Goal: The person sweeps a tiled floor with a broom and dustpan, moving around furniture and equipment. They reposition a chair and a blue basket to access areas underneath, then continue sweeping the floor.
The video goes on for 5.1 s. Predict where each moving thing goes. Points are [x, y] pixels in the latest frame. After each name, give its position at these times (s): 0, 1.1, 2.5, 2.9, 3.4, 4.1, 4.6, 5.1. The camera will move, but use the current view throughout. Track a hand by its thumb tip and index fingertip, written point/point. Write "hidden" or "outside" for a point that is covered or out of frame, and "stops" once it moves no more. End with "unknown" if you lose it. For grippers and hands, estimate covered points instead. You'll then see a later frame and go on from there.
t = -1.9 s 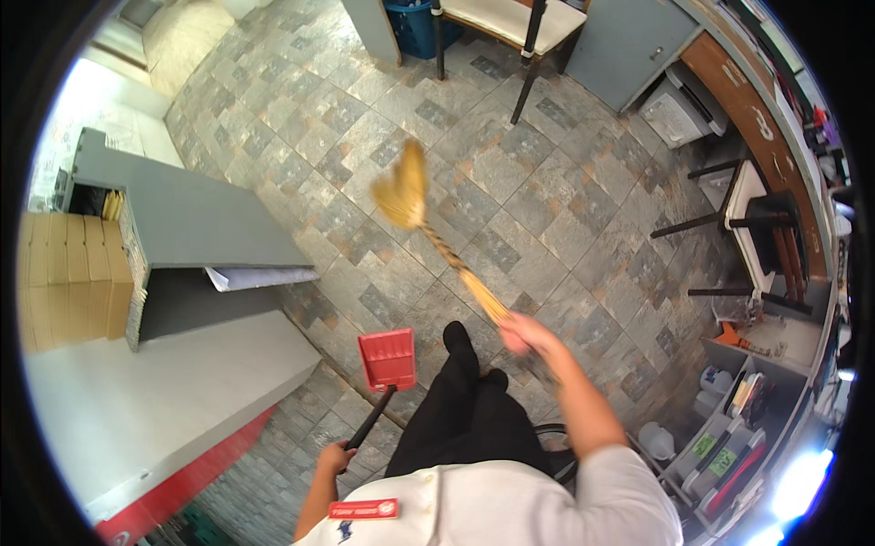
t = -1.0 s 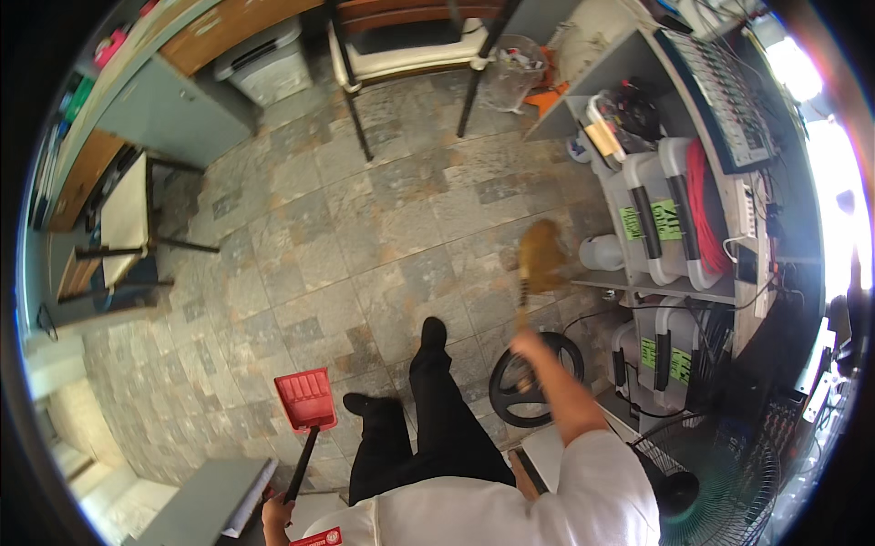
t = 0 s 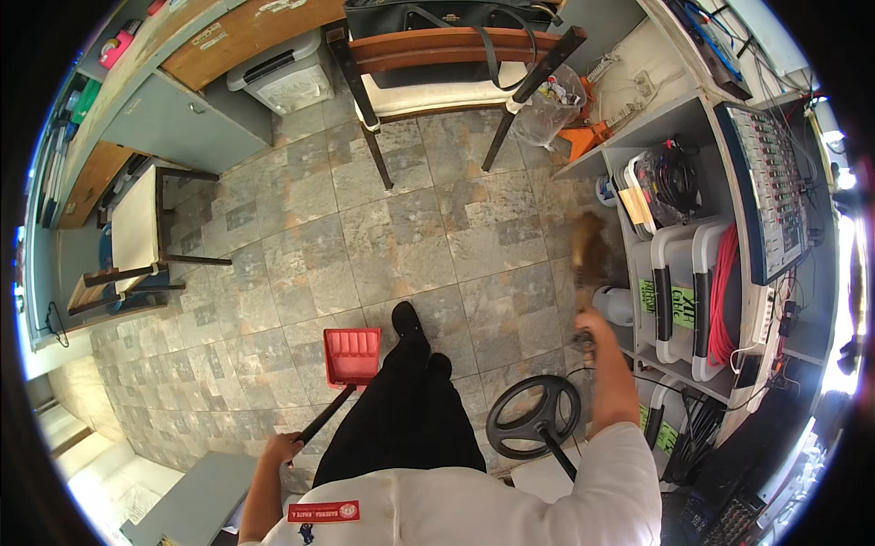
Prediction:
yellow straw broom: [584, 280] [583, 192] [566, 157] [518, 223] [468, 166] [443, 197] [308, 293] [416, 267]
red dustpan with black handle: [353, 366] [355, 351] [404, 333] [388, 357] [366, 383] [374, 369] [371, 383] [355, 418]
left hand: [303, 444]/[302, 437] [349, 444]/[342, 432] [435, 444]/[419, 435] [414, 454]/[401, 443] [408, 461]/[397, 451] [429, 458]/[414, 453] [434, 462]/[423, 461] [414, 473]/[406, 469]
right hand: [574, 328]/[576, 321] [651, 261]/[643, 253] [639, 210]/[625, 195] [558, 265]/[556, 255] [575, 234]/[563, 208] [506, 227]/[492, 215] [372, 276]/[367, 275] [459, 263]/[468, 256]

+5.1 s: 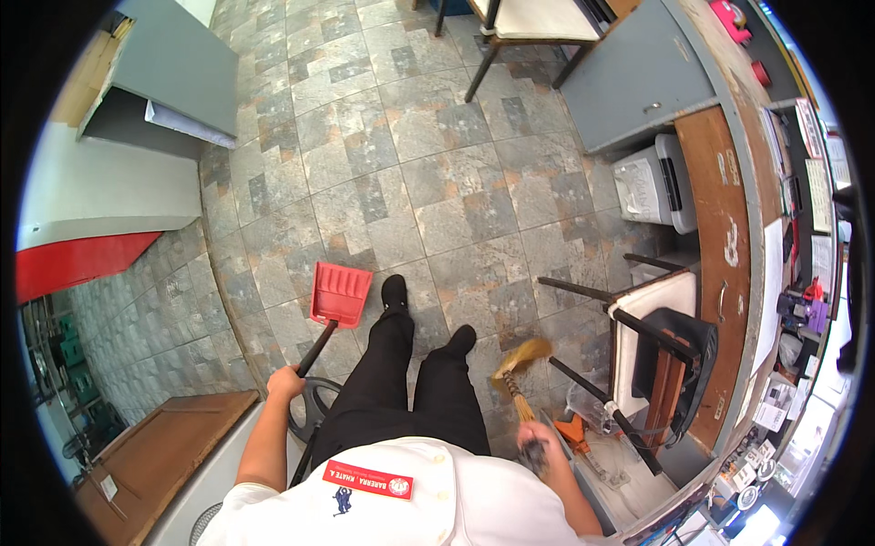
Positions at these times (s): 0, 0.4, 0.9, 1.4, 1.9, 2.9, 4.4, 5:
yellow straw broom: [513, 385] [373, 210] [394, 138] [624, 272] [617, 269] [679, 243] [565, 197] [610, 167]
red dustpan with black handle: [338, 304] [317, 300] [308, 311] [364, 268] [420, 200] [459, 200] [417, 185] [374, 208]
left hand: [301, 382]/[298, 368] [282, 392]/[277, 377] [280, 395]/[277, 383] [298, 338]/[299, 324] [343, 282]/[334, 264] [384, 251]/[377, 237] [346, 263]/[342, 249] [324, 264]/[327, 261]
right hand: [521, 422]/[528, 432] [378, 236]/[387, 245] [455, 219]/[453, 211] [594, 280]/[595, 282] [598, 277]/[598, 280] [665, 257]/[666, 260] [559, 243]/[558, 245] [655, 241]/[652, 244]

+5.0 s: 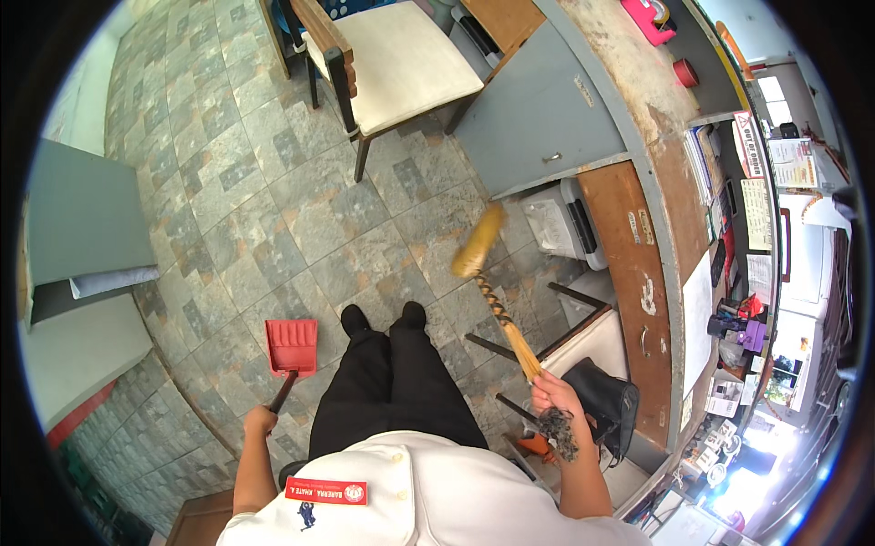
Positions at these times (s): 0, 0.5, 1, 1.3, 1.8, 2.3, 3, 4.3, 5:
yellow straw broom: [492, 300] [549, 234] [534, 213] [519, 233] [527, 248] [427, 251] [411, 204] [207, 234] [205, 201]
red dustpan with black handle: [293, 355] [332, 298] [347, 302] [345, 317] [350, 298] [322, 333] [291, 385] [249, 399] [260, 404]
left hand: [273, 421]/[274, 413] [302, 398]/[293, 384] [318, 410]/[305, 396] [322, 414]/[310, 400] [326, 408]/[314, 393] [325, 428]/[315, 416] [305, 465]/[299, 457] [270, 477]/[265, 471] [285, 464]/[287, 465]
right hand: [537, 376]/[534, 378] [570, 299]/[569, 297] [534, 225]/[531, 231] [542, 279]/[539, 281] [526, 302]/[530, 297] [498, 320]/[488, 304] [453, 244]/[450, 237] [262, 279]/[255, 267] [230, 159]/[237, 162]

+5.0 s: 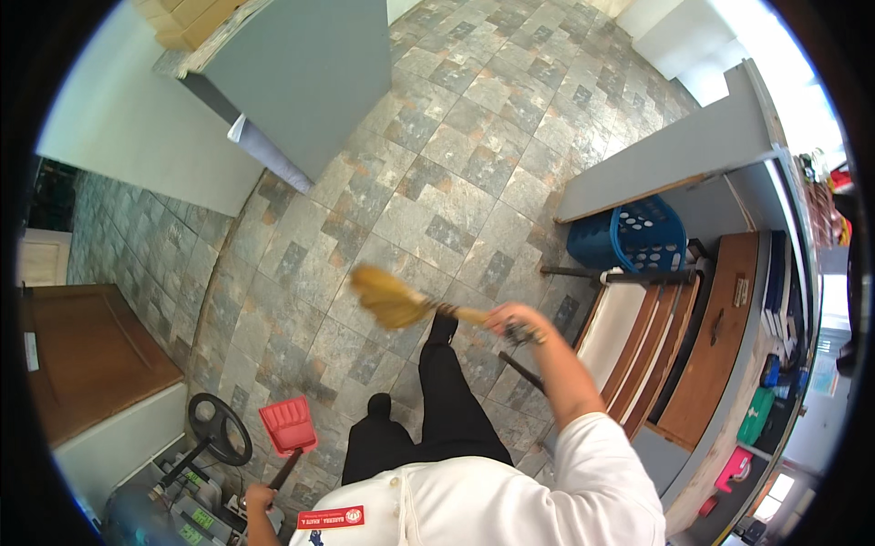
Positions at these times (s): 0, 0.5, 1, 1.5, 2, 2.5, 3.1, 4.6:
yellow straw broom: [435, 304] [530, 148] [374, 212] [522, 126] [483, 94] [510, 140] [599, 99] [422, 413]
red dustpan with black handle: [291, 434] [348, 352] [331, 329] [314, 272] [332, 230] [356, 213] [391, 162] [416, 162]
left hand: [274, 493]/[270, 488] [311, 442]/[309, 438] [296, 392]/[292, 388] [264, 315]/[263, 312] [280, 257]/[279, 255] [309, 224]/[305, 226] [341, 162]/[334, 161] [635, 401]/[653, 399]
right hand: [490, 320]/[488, 322] [539, 196]/[538, 194] [424, 251]/[417, 243] [549, 151]/[547, 152] [531, 158]/[526, 148] [550, 171]/[545, 174] [594, 136]/[595, 134] [335, 404]/[327, 406]

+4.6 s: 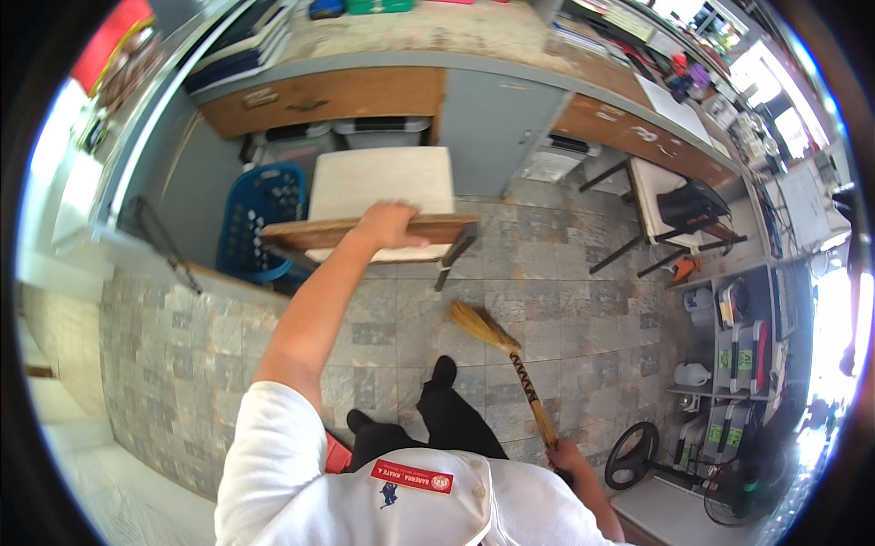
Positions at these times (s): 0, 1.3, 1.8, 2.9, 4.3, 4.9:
yellow straw broom: [524, 378] [465, 326] [399, 314] [327, 151] [364, 212] [305, 196]
wooden-backed chair with cream seat: [381, 202] [504, 221] [415, 210] stops
blue plastic laundry basket: [262, 221] [262, 221] [262, 221] [262, 221] [276, 203] [293, 216]
left hand: [424, 238]/[414, 208] [615, 280]/[605, 276] [445, 334]/[446, 322] [310, 419]/[313, 426] [283, 282]/[277, 281] [297, 332]/[290, 328]
right hand: [546, 452]/[551, 454] [549, 423]/[554, 430] [491, 371]/[499, 378] [351, 185]/[352, 189] [374, 218]/[381, 219] [382, 187]/[381, 194]

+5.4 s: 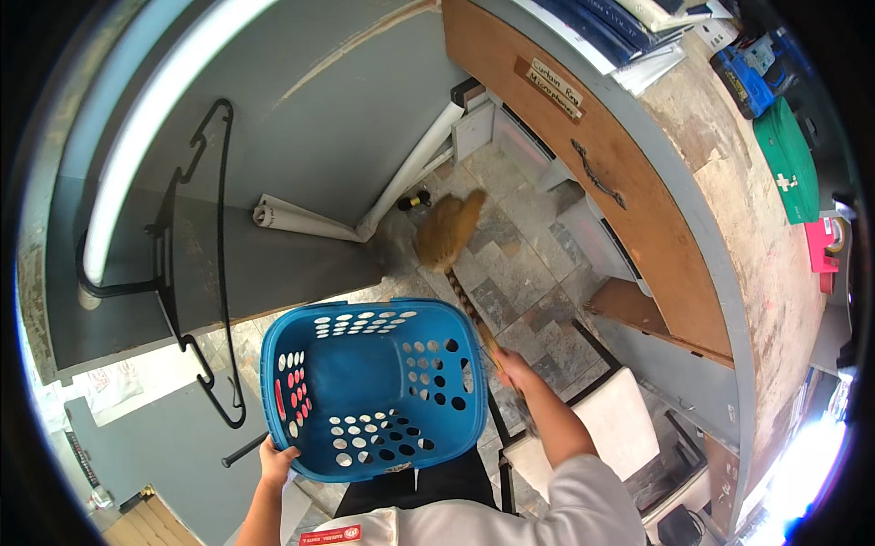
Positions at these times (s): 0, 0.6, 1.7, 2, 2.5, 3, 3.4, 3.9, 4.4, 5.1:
yellow straw broom: [458, 289] [541, 247] [536, 351] [436, 394] [555, 379] [378, 400] [300, 403] [392, 431] [295, 376] [613, 407]
blue plastic laundry basket: [373, 389] [317, 401] [283, 446] [301, 458] [301, 477] [305, 508] [316, 508] [308, 497] [303, 488] [408, 378]
left hand: [298, 453]/[293, 434] [282, 470]/[276, 457] [281, 504]/[274, 496] [298, 510]/[292, 503] [313, 526]/[307, 521] outside outside [340, 543]/[333, 539] [326, 531]/[321, 526] [376, 427]/[370, 417]
right hand: [497, 346]/[490, 355] [560, 317]/[570, 301] [544, 400]/[551, 392] [473, 445]/[477, 431] [590, 443]/[596, 423] [408, 421]/[415, 416] [356, 436]/[354, 430] [427, 455]/[437, 452] [357, 409]/[352, 391] [665, 476]/[669, 452]

